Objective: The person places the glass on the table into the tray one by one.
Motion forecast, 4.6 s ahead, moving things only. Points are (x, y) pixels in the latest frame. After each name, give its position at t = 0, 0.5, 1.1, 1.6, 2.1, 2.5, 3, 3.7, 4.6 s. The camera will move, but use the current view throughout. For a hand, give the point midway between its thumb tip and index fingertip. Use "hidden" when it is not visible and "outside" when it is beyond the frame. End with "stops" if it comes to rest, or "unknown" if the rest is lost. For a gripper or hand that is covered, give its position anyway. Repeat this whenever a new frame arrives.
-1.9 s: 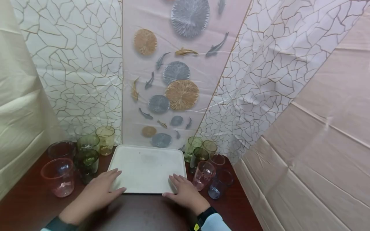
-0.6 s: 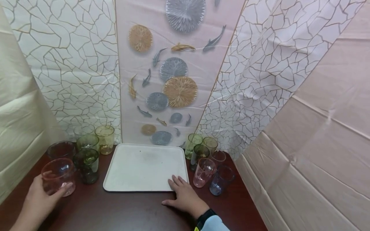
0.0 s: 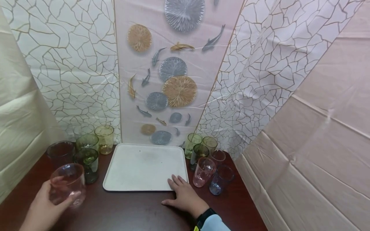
pink glass: (69, 184) (112, 174) (128, 143) (126, 136) stops
left hand: (77, 186) (118, 175) (131, 145) (130, 137) (130, 138) (130, 139) (130, 148) (101, 182) (91, 165)

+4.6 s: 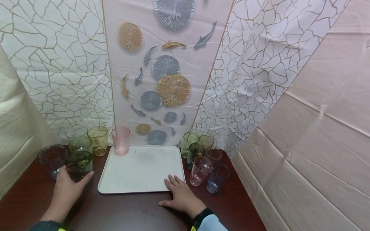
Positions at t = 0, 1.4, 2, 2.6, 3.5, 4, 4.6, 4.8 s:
dark gray glass: (80, 167) (116, 152) stops
blue glass: (54, 160) (54, 160) (54, 160) (54, 160) (54, 162) (54, 162) (67, 162) (82, 165)
left hand: (84, 167) (120, 151) (120, 153) (107, 163) (54, 162) (57, 162) (72, 161) (87, 164)

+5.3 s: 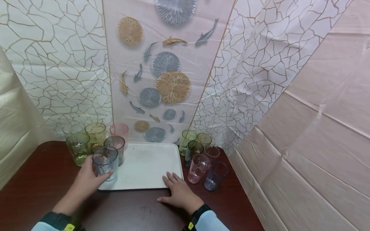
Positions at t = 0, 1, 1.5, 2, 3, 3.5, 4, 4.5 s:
left hand: (110, 163) (115, 166) (108, 177) stops

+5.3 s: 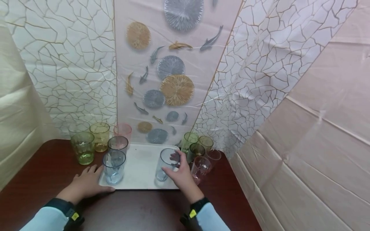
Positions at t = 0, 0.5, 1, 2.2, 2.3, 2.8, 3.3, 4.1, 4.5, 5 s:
blue glass: (166, 164) (150, 142) (144, 137) (140, 138) stops
pink glass: (200, 169) (200, 169) (200, 169) (200, 169) (200, 169) (200, 169) (200, 169) (200, 170) (200, 170) (192, 166)
right hand: (172, 157) (156, 135) (148, 131) (150, 135) (153, 138) (168, 169) (181, 180) (206, 164) (205, 164) (197, 159)

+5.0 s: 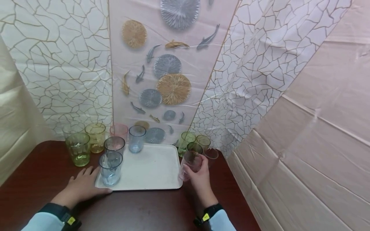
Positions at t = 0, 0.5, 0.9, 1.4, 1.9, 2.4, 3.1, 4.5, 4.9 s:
pink glass: (190, 166) (154, 153) (138, 149) (135, 152) stops
clear glass: (211, 157) (211, 157) (211, 157) (211, 157) (211, 157) (211, 157) (207, 160) (204, 169) (170, 172)
right hand: (194, 159) (160, 144) (144, 141) (140, 144) (140, 144) (165, 155) (208, 163) (210, 161) (177, 164)

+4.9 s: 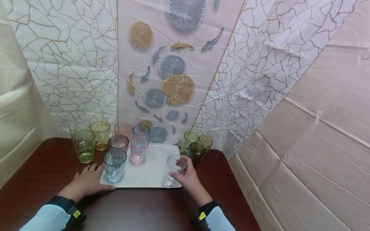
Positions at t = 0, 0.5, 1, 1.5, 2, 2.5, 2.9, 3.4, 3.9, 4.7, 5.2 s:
clear glass: (173, 171) (143, 166) (138, 166) stops
dark gray glass: (195, 153) (195, 153) (195, 153) (195, 153) (195, 153) (195, 153) (195, 155) (195, 154) (195, 155) (164, 139) (159, 136)
right hand: (180, 163) (149, 157) (142, 157) (142, 158) (163, 162) (200, 156) (203, 151) (198, 151) (198, 151) (170, 134) (165, 131)

